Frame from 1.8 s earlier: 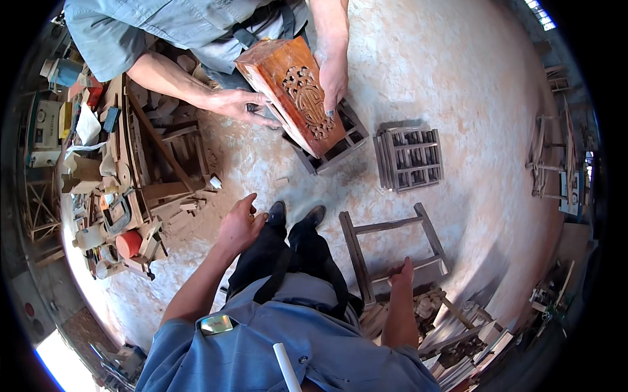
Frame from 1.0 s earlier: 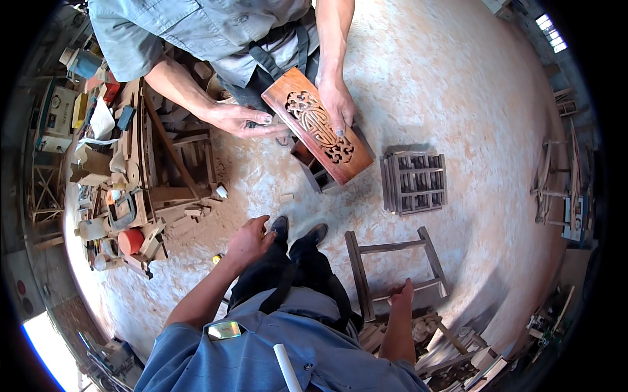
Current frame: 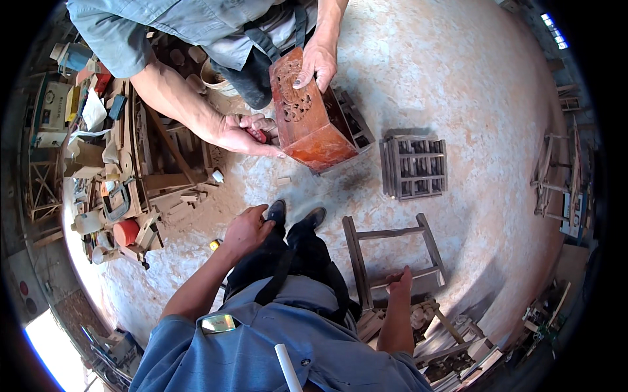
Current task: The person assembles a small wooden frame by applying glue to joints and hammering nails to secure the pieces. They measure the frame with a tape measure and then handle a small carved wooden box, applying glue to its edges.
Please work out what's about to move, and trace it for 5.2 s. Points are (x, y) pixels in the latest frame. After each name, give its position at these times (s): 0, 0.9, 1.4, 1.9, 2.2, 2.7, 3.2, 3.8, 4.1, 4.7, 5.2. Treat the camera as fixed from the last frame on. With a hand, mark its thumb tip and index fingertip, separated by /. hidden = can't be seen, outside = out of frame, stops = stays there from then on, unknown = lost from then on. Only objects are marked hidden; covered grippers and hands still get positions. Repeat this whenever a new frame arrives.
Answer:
small dark wooden frame: (394, 259) (392, 257) (392, 255) (391, 255) (389, 255) (387, 259) (391, 256) (397, 244) (388, 244) (373, 210) (356, 170)
left hand: (271, 223)/(264, 207) (269, 221)/(262, 206) (266, 223)/(259, 208) (264, 222)/(257, 209) (264, 223)/(256, 209) (263, 224)/(256, 210) (267, 228)/(260, 214) (266, 237)/(256, 224) (260, 236)/(251, 223) (256, 236)/(249, 225) (246, 208)/(241, 197)
right hand: (409, 266)/(402, 274) (408, 264)/(402, 272) (406, 263)/(401, 271) (406, 263)/(400, 271) (405, 263)/(399, 271) (402, 264)/(398, 271) (403, 262)/(397, 271) (412, 247)/(407, 255) (405, 244)/(402, 252) (385, 216)/(383, 221) (367, 175)/(368, 182)

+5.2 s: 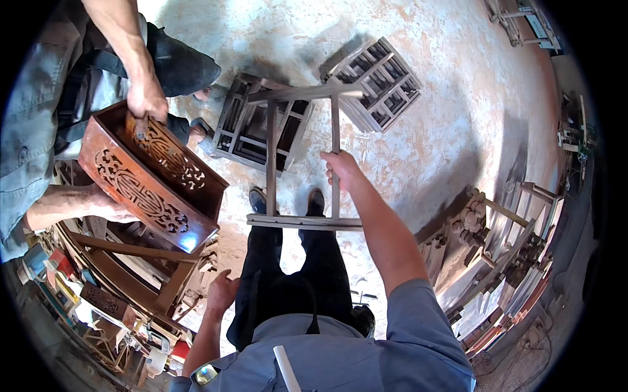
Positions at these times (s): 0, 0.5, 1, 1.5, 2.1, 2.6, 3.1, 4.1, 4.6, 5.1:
small dark wooden frame: (304, 160) (271, 129) (264, 125) (259, 122) (257, 141) stops
dusty carved wooden box: (152, 178) (152, 178) (152, 178) (152, 178) (152, 178) (152, 178) (179, 173) (200, 293) (205, 244) (302, 218)
yellow lighter: hidden hidden hidden hidden hidden (275, 286) (265, 333) (292, 388) outside outside
left hand: (238, 279)/(229, 270) (274, 177)/(269, 185) (270, 152)/(272, 162) (267, 154)/(268, 162) (299, 262)/(299, 260) (280, 287)/(279, 280) (267, 332)/(266, 325) (298, 391)/(288, 380) outside/(294, 385) outside
right hand: (320, 154)/(327, 160) (284, 124)/(288, 124) (268, 114)/(272, 108) (265, 112)/(266, 104) (369, 209)/(367, 193) (266, 154)/(258, 117) (175, 147)/(182, 143) (164, 279)/(167, 273) (186, 239)/(183, 241) (273, 167)/(256, 186)

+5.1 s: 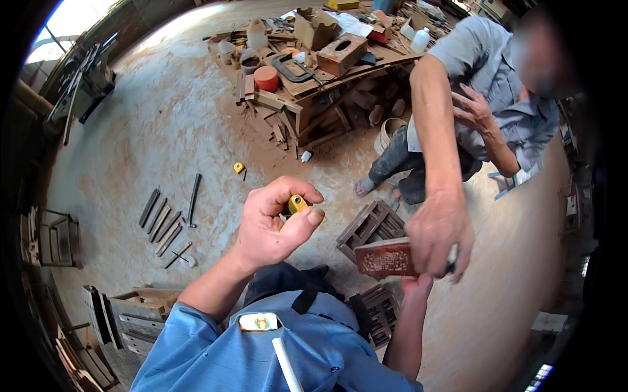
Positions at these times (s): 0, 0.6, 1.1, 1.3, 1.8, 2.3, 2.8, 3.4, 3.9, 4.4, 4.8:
dusty carved wooden box: (387, 258) (341, 257) (334, 254) (337, 252) (342, 249) (330, 217) (321, 214) (316, 225) (297, 208) (277, 190) (245, 189)
yellow lighter: (297, 205) (141, 234) (132, 222) (138, 225) (175, 235) hidden hidden hidden hidden hidden hidden
left hand: (317, 213)/(315, 201) (159, 244)/(152, 219) (150, 232)/(141, 207) (158, 236)/(148, 211) (197, 241)/(186, 213) (221, 316)/(215, 319) (235, 309)/(240, 308) (240, 318)/(246, 313) (266, 244)/(256, 210) (246, 193)/(251, 170) (221, 194)/(224, 176)
right hand: (429, 257)/(419, 245) (366, 251)/(358, 245) (355, 245)/(348, 241) (359, 244)/(350, 239) (364, 238)/(357, 236) (370, 214)/(359, 206) (363, 204)/(349, 197) (361, 220)/(348, 213) unknown

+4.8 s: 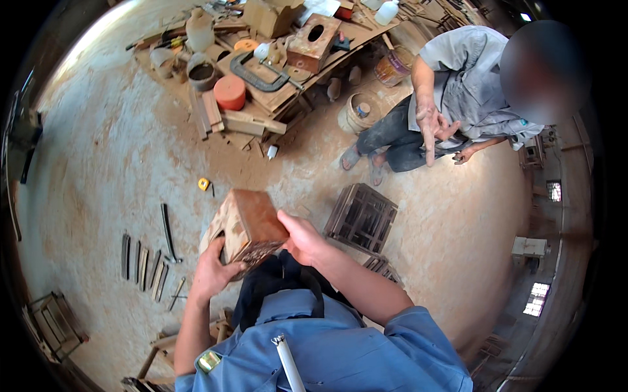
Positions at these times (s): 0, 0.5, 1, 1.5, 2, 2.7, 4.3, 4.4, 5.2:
glossy carved wooden box: (314, 42) (314, 42) (316, 35) (318, 45) (282, 4) (83, 212) (156, 301) (155, 298) (194, 278)
dusty carved wooden box: (243, 230) (191, 256) (209, 267) (219, 294) (222, 308) (227, 330) (213, 238) (207, 235) (235, 246)
left hand: (241, 266)/(230, 242) (201, 276)/(186, 266) (219, 288)/(206, 286) (233, 304)/(220, 303) (237, 303)/(228, 309) (232, 323)/(232, 328) (204, 245)/(215, 245) (199, 244)/(208, 243) (233, 249)/(237, 246)
right hand: (281, 209)/(269, 215) (316, 96)/(323, 89) (307, 64)/(311, 41) (315, 60)/(310, 36) (290, 10)/outside (63, 162)/(71, 183) (126, 301)/(146, 299) (129, 301)/(148, 297) (183, 284)/(185, 278)

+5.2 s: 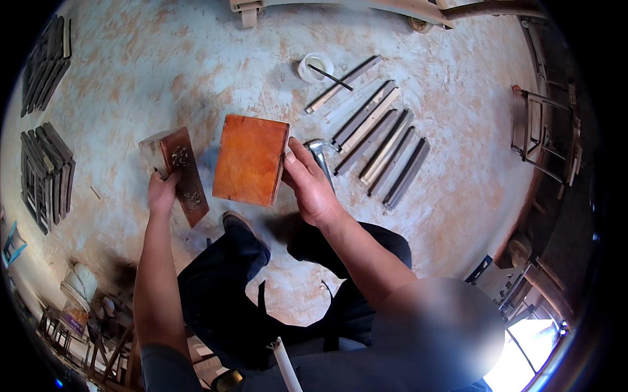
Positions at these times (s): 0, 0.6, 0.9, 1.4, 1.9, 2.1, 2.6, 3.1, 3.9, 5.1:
glossy carved wooden box: (251, 160) (228, 137) (228, 123) (201, 96) (204, 102) (209, 101) (209, 108) (207, 109) (207, 101) (216, 107)
dusty carved wooden box: (177, 171) (186, 151) (168, 146) stops
thin dark glue stick: (330, 76) (330, 76) (330, 76) (330, 76) (333, 67) (334, 63) (334, 69) (340, 69) (369, 55) (298, 111)
left hand: (176, 173)/(171, 171) (186, 110)/(181, 120) (214, 119)/(222, 107) (186, 102)/(188, 82) (188, 105)/(193, 87) (197, 103)/(200, 85) (198, 111)/(200, 90) (196, 110)/(198, 91) (198, 102)/(199, 80) (210, 107)/(207, 84)
right hand: (289, 155)/(290, 143) (257, 120)/(261, 112) (260, 103)/(255, 98) (342, 79)/(335, 86) (342, 65)/(337, 64) (341, 59)/(339, 61) (356, 60)/(347, 66) (354, 63)/(347, 68) (395, 56)/(386, 60) (323, 118)/(315, 103)

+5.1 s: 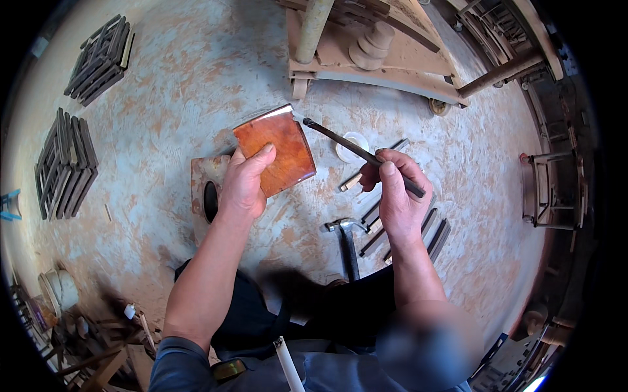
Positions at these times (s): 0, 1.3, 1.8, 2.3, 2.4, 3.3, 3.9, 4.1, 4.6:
glossy carved wooden box: (275, 150) (265, 140) (260, 138) stops
thin dark glue stick: (363, 155) (349, 164) (344, 167) (346, 169) (347, 169) (362, 159) (366, 161) (363, 162) (362, 165)
left hand: (272, 146)/(269, 128) (262, 135)/(263, 120) (255, 132)/(258, 119) (250, 129)/(254, 116) (251, 127)/(253, 114) (251, 127)/(256, 116) (256, 131)/(258, 118) (255, 132)/(257, 120) (250, 130)/(254, 119)
right hand: (382, 164)/(374, 153) (356, 177)/(358, 170) (350, 180)/(352, 173) (350, 180)/(352, 174) (350, 180)/(352, 175) (383, 156)/(371, 156) (383, 163)/(374, 161) (381, 164)/(371, 163) (373, 169)/(367, 166)

